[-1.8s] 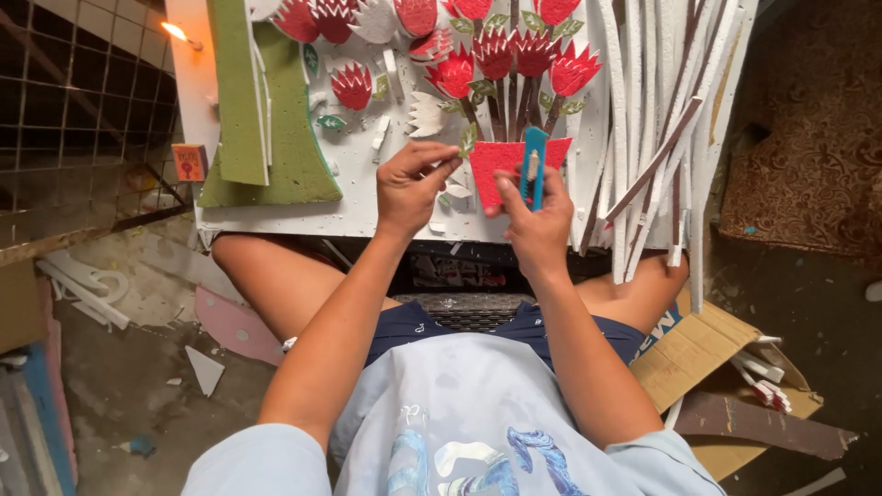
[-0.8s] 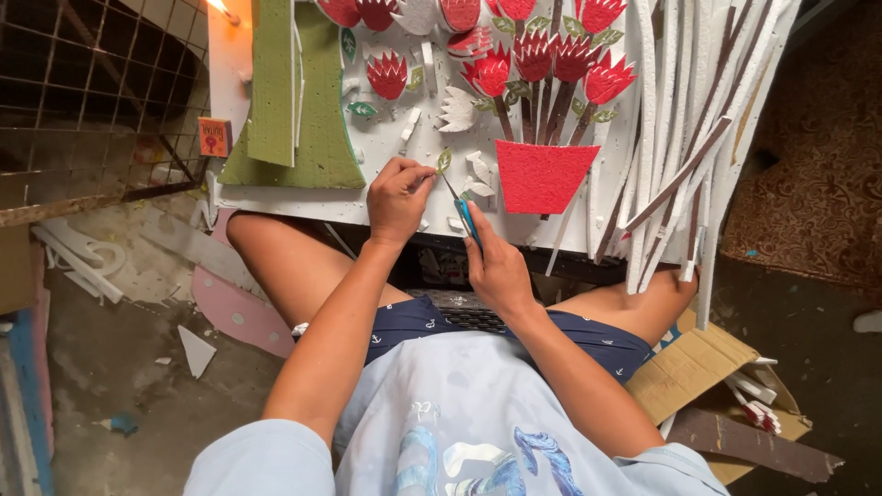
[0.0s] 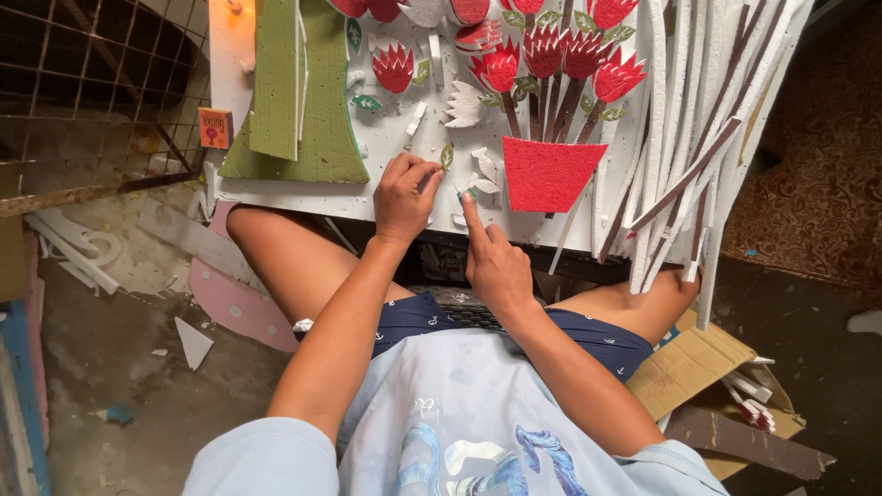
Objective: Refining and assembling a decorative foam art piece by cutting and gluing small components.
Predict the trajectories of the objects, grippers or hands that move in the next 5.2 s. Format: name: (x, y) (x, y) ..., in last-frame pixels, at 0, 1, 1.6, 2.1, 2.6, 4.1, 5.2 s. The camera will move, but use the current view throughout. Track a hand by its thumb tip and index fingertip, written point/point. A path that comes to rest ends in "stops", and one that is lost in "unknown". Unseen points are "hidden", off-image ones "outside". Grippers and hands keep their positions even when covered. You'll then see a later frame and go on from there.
blue utility knife: (464, 207) (462, 201) (465, 205) (487, 240) (463, 193) (485, 201) (485, 201)
small green foam leaf: (446, 156) (447, 154) (448, 152) (449, 150) (436, 144) (525, 173) (499, 166)
translucent glue stick: (566, 230) (566, 230) (566, 230) (566, 230) (566, 230) (564, 259) (828, 316)
left hand: (440, 171)/(438, 168) (440, 169)/(437, 169) (450, 156)/(441, 151) (453, 155)/(446, 153) (441, 158)/(425, 131) (522, 179)/(512, 173) (497, 174)/(476, 158)
right hand: (478, 241)/(464, 196) (472, 238)/(461, 187) (475, 241)/(461, 189) (502, 266)/(494, 222) (503, 230)/(492, 205) (588, 208)/(589, 220) (858, 315)/(839, 303)

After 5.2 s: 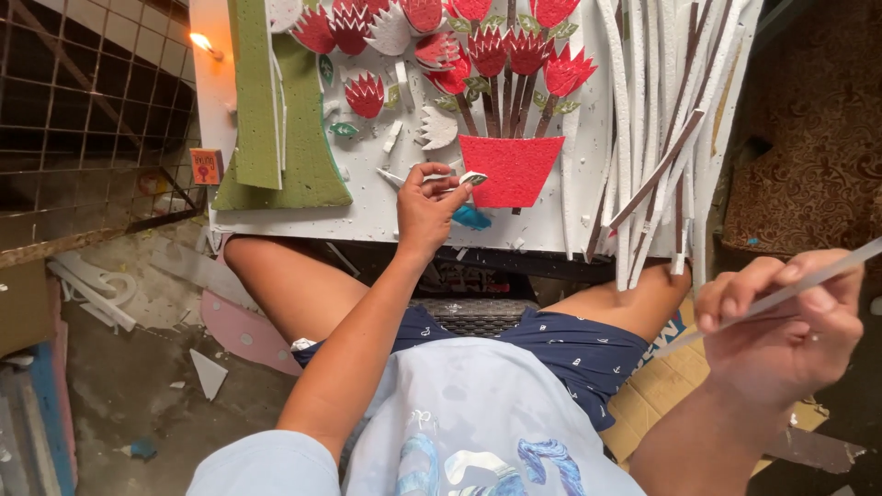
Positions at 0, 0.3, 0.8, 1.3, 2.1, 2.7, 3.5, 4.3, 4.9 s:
small green foam leaf: (473, 179) (464, 179) hidden hidden hidden hidden (414, 179) (421, 188) (368, 179)
translucent glue stick: (779, 296) (606, 164) (288, 80) (184, 108) (223, 45) (213, 42) (431, 161) (483, 161) (435, 183)
left hand: (471, 186)/(450, 174) (464, 185)/(450, 178) (397, 173)/(393, 166) (409, 192)/(403, 189) (420, 203)/(408, 199) (416, 198)/(407, 192) (409, 179)/(407, 164) (415, 186)/(416, 175) (361, 180)/(347, 161)
right hand: (803, 292)/(782, 282) (613, 188)/(606, 176) (310, 85)/(312, 89) (237, 111)/(216, 101) (271, 57)/(261, 59) (265, 53)/(243, 46) (441, 168)/(434, 164) (460, 170)/(440, 176) (407, 165)/(401, 162)

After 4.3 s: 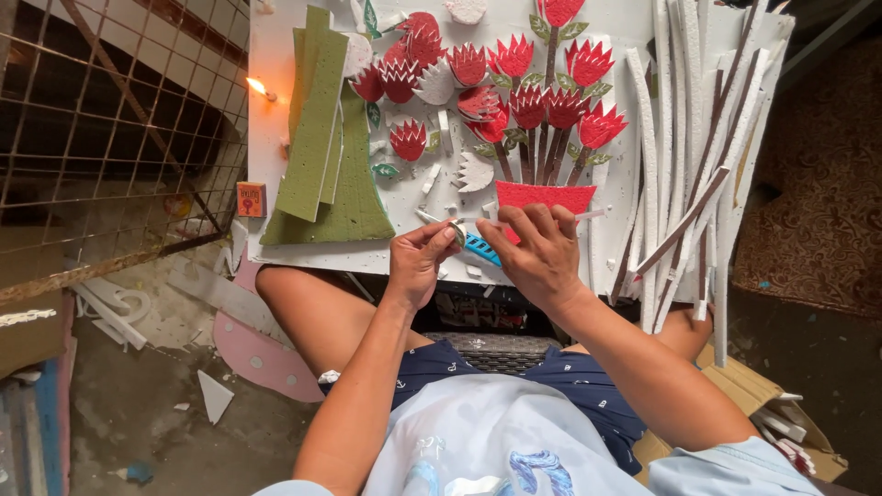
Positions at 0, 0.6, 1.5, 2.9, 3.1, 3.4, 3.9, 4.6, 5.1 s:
small green foam leaf: (458, 231) (409, 221) (544, 189) (544, 133) (544, 133) (544, 133) (547, 134) (545, 135) (553, 134)
translucent glue stick: (531, 216) (474, 228) (436, 219) stops
left hand: (453, 229)/(452, 219) (402, 223)/(389, 204) (538, 199)/(515, 178) (538, 158)/(526, 152) (539, 157)/(525, 152) (542, 148)/(522, 150) (542, 153)/(525, 149) (540, 157)/(526, 152) (551, 150)/(545, 129)
right hand: (506, 222)/(487, 227) (447, 210)/(441, 207) (543, 203)/(547, 185) (552, 138)/(546, 126) (552, 139)/(548, 127) (554, 138)/(548, 125) (556, 136)/(551, 128) (557, 136)/(550, 129) (556, 141)/(550, 111)

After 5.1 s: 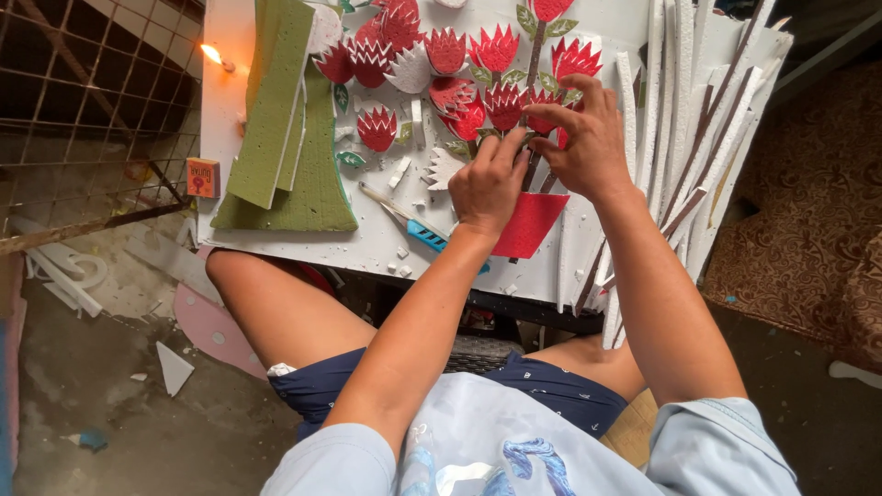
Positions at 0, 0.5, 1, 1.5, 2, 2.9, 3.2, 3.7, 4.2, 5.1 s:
left hand: (525, 153)/(521, 130) (524, 143)/(521, 129) (512, 161)/(500, 153) (507, 162)/(496, 149) (506, 162)/(499, 152) (509, 159)/(500, 157) (507, 159)/(500, 158) (511, 155)/(498, 153) (513, 156)/(499, 154) (437, 258)/(435, 255)
right hand: (531, 144)/(527, 112) (541, 132)/(536, 115) (539, 137)/(528, 119) (523, 146)/(522, 125) (521, 142)/(522, 129) (523, 146)/(531, 132) (521, 145)/(528, 132) (553, 148)/(549, 131) (538, 264)/(550, 253) (532, 255)/(533, 247)

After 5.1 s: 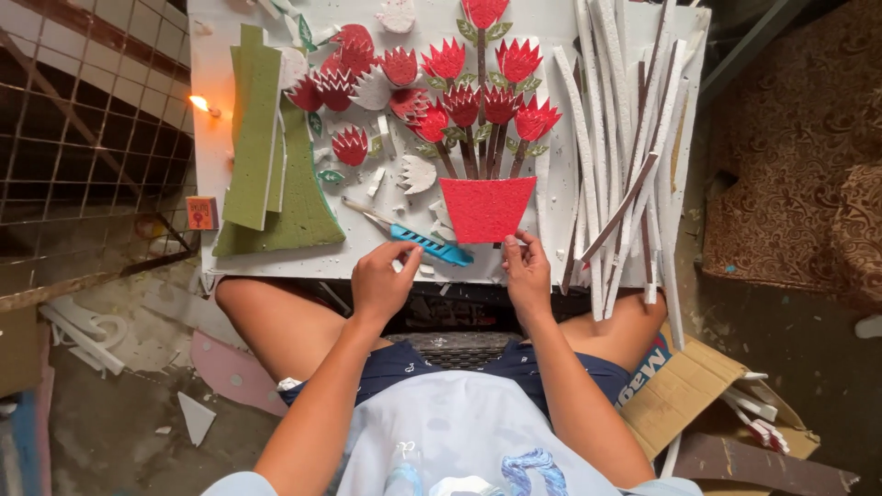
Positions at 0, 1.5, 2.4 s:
blue utility knife: (425, 244) (410, 227) (428, 244)
left hand: (421, 252)/(420, 250) (406, 254)/(392, 253) (388, 253)/(389, 245)
right hand: (510, 237)/(511, 232) (413, 249)/(401, 232) (424, 268)/(425, 230)

